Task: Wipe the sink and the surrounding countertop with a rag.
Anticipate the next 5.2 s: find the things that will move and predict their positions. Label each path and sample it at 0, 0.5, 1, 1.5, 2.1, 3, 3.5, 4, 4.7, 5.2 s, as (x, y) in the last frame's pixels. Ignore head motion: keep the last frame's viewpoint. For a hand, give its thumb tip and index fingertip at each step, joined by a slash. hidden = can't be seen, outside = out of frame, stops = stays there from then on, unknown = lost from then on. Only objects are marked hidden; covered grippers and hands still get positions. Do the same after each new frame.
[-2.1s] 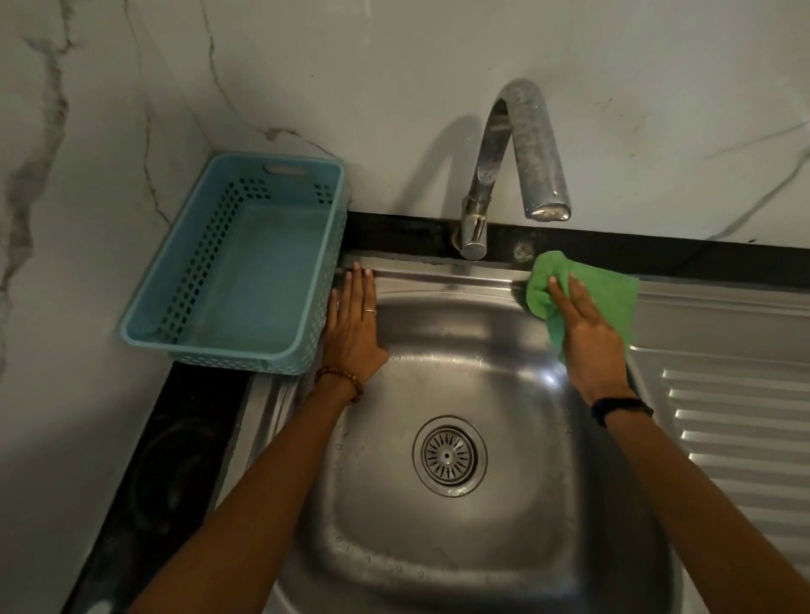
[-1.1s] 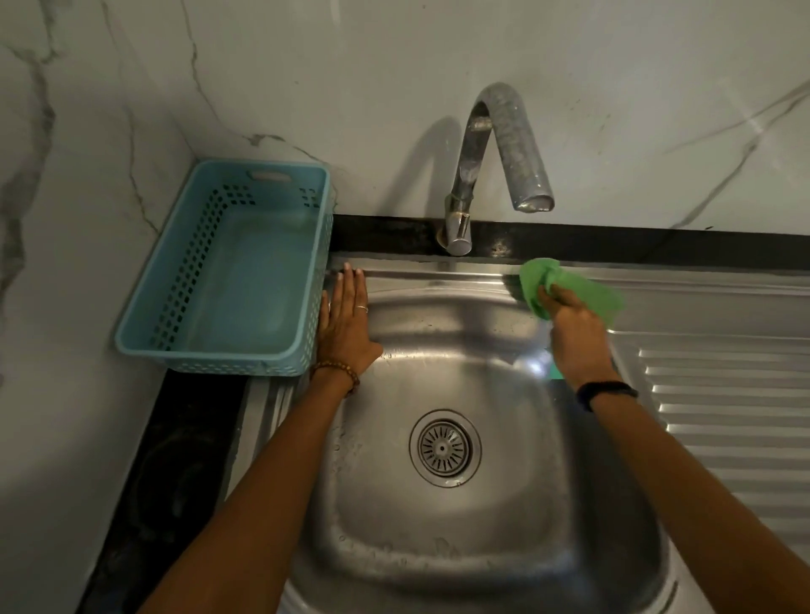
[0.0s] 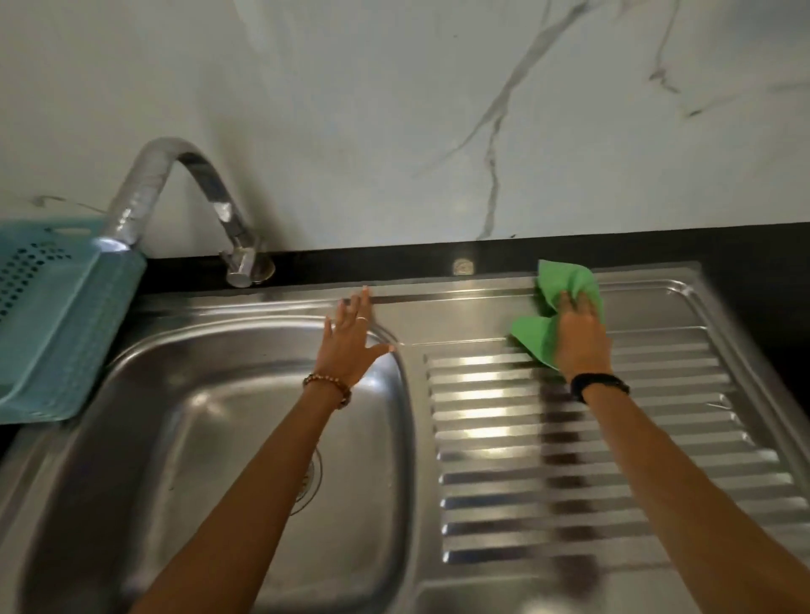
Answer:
green cleaning rag: (557, 311) (412, 308) (540, 319) (481, 306) (671, 306) (680, 304) (776, 401) outside (716, 372) (664, 319)
left hand: (393, 340)/(363, 288) (395, 339)/(346, 276) (376, 352)/(363, 292) (498, 385)/(439, 309) (656, 371)/(613, 301) (643, 383)/(610, 317) (638, 375)/(618, 326) (617, 385)/(596, 343) (615, 405)/(578, 340) (613, 402)/(578, 336)
right hand: (563, 326)/(570, 287) (412, 322)/(399, 280) (559, 326)/(546, 293) (491, 321)/(465, 283) (686, 313)/(664, 277) (687, 312)/(695, 271) (797, 374)/(781, 343) outside (702, 367)/(722, 332) (657, 311)/(666, 280)

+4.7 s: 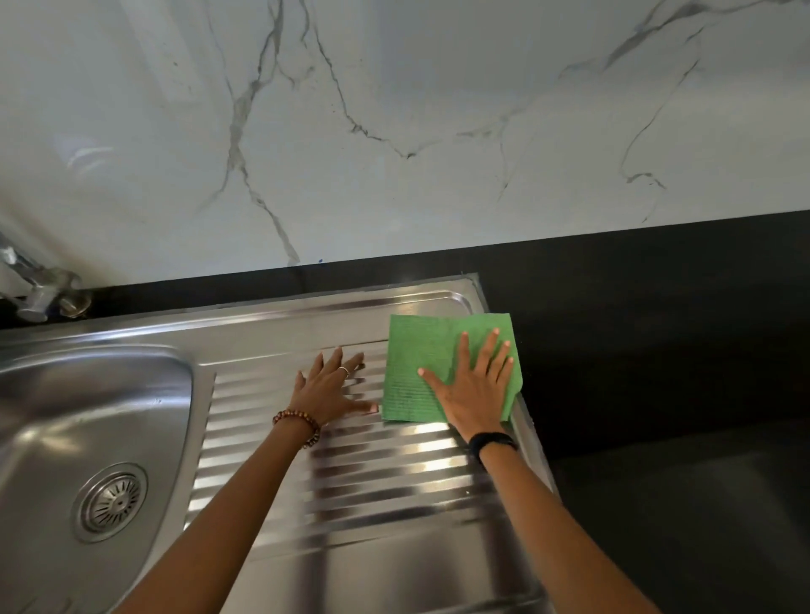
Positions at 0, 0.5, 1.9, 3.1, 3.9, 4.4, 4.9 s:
green cleaning rag: (449, 367) (437, 325) (201, 399) (450, 406) (206, 438) (380, 419) (468, 458)
left hand: (377, 404)/(359, 349) (378, 401)/(361, 345) (222, 453)/(200, 442) (379, 463)/(361, 396) (226, 513)/(168, 470) (352, 502)/(301, 433) (337, 497)/(311, 440)
right hand: (422, 363)/(467, 333) (427, 319)/(440, 291) (175, 403)/(172, 384) (440, 401)/(456, 364) (178, 452)/(175, 418) (367, 423)/(360, 385) (457, 461)/(461, 419)

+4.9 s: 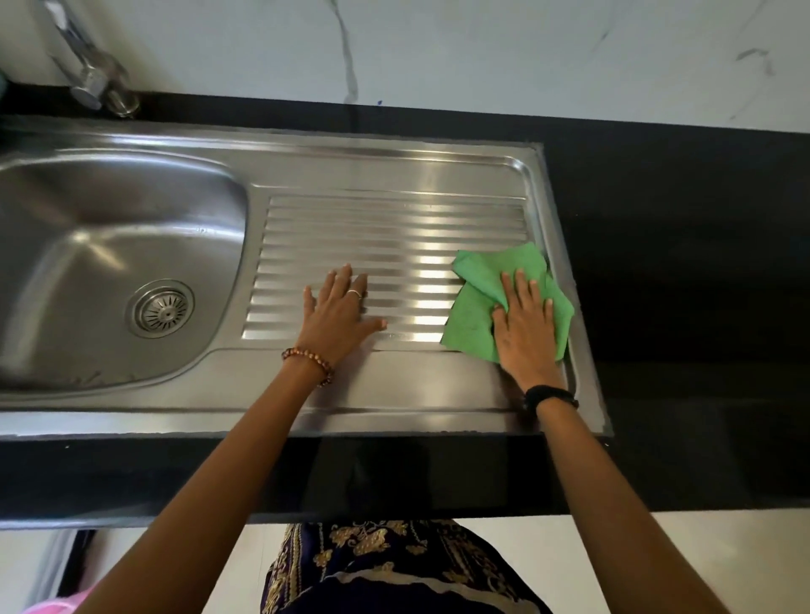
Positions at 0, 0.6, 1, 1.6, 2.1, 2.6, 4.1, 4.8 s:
green cleaning rag: (509, 304) (363, 258) (277, 265) (499, 284) (498, 291) (291, 282) (516, 297) (327, 308)
left hand: (384, 315)/(363, 266) (293, 327)/(252, 291) (283, 331)/(228, 278) (431, 360)/(411, 296) (323, 346)/(281, 286) (286, 360)/(220, 303) (438, 391)/(409, 324) (256, 391)/(207, 333)
right hand: (499, 304)/(508, 270) (346, 250)/(350, 226) (251, 271)/(246, 239) (494, 282)/(494, 250) (485, 284)/(497, 257) (264, 284)/(262, 250) (510, 298)/(525, 265) (305, 318)/(309, 281)

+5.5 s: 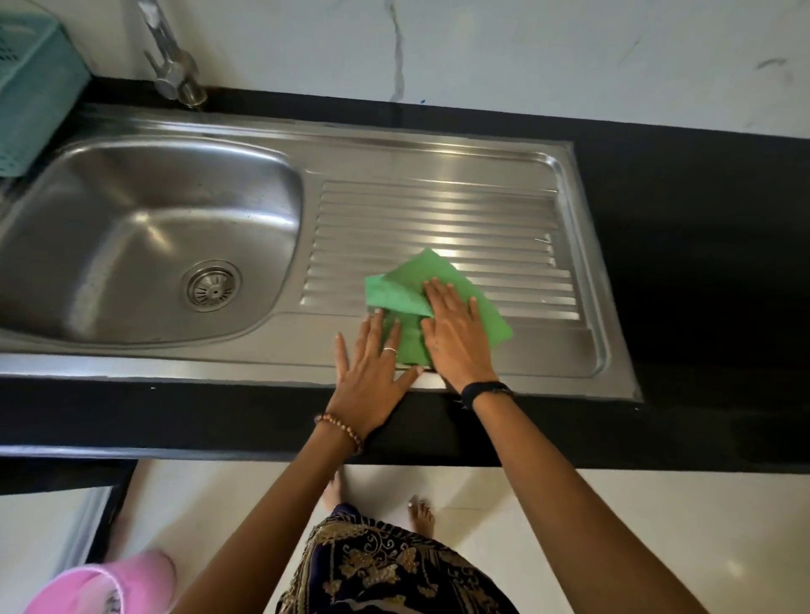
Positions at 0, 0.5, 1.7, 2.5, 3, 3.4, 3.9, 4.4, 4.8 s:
green cleaning rag: (433, 306) (560, 323) (403, 329) (584, 370) (560, 360) (451, 364) (279, 321) (285, 345) (138, 347)
left hand: (419, 362)/(395, 313) (447, 367)/(427, 319) (401, 376)/(365, 325) (475, 399)/(456, 347) (355, 374)/(336, 332) (269, 364)/(251, 329) (212, 357)/(197, 320) (117, 359)/(127, 331) (35, 351)/(53, 317)
right hand: (429, 315)/(427, 277) (555, 334)/(567, 302) (396, 349)/(379, 310) (582, 388)/(580, 352) (553, 371)/(539, 335) (435, 378)/(418, 341) (267, 335)/(240, 318) (264, 371)/(247, 331) (104, 362)/(97, 332)

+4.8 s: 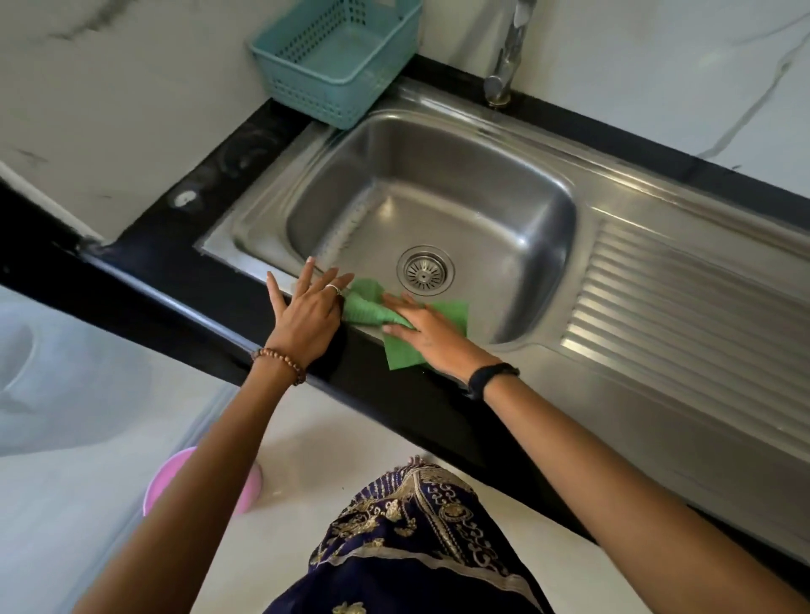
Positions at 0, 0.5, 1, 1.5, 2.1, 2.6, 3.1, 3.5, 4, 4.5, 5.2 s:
green cleaning rag: (408, 324) (483, 353) (291, 259) (288, 256) (291, 174) (393, 125) (426, 111) (554, 170) (543, 271) (351, 277) (345, 161)
left hand: (332, 295)/(349, 268) (337, 281)/(348, 280) (231, 223)/(254, 200) (248, 177)/(266, 160) (305, 73)/(318, 65) (304, 61)/(310, 58) (305, 82)/(324, 61) (341, 261)/(364, 197) (322, 289)/(363, 234) (313, 224)/(326, 188) (228, 148)/(265, 137)
right hand: (383, 328)/(377, 295) (460, 367)/(443, 338) (269, 267)/(265, 245) (274, 263)/(262, 240) (296, 204)/(289, 157) (375, 130)/(367, 90) (434, 144)/(430, 97) (548, 200)/(564, 165) (537, 289)/(561, 270) (337, 274)/(355, 278) (409, 147)/(359, 128)

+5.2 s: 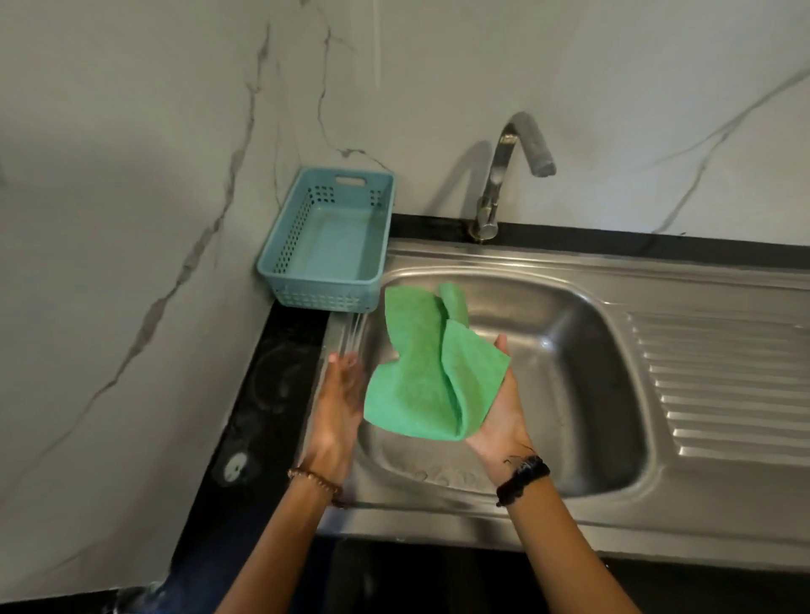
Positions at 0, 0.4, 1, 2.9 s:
green cleaning rag: (430, 367) (483, 391) (446, 371) (334, 257)
left hand: (284, 393)/(314, 361) (460, 362)/(482, 366) (408, 354)/(425, 330) (314, 265)/(320, 247)
right hand: (492, 334)/(436, 331) (560, 324)/(479, 336) (509, 349)/(485, 356) (325, 204)/(322, 204)

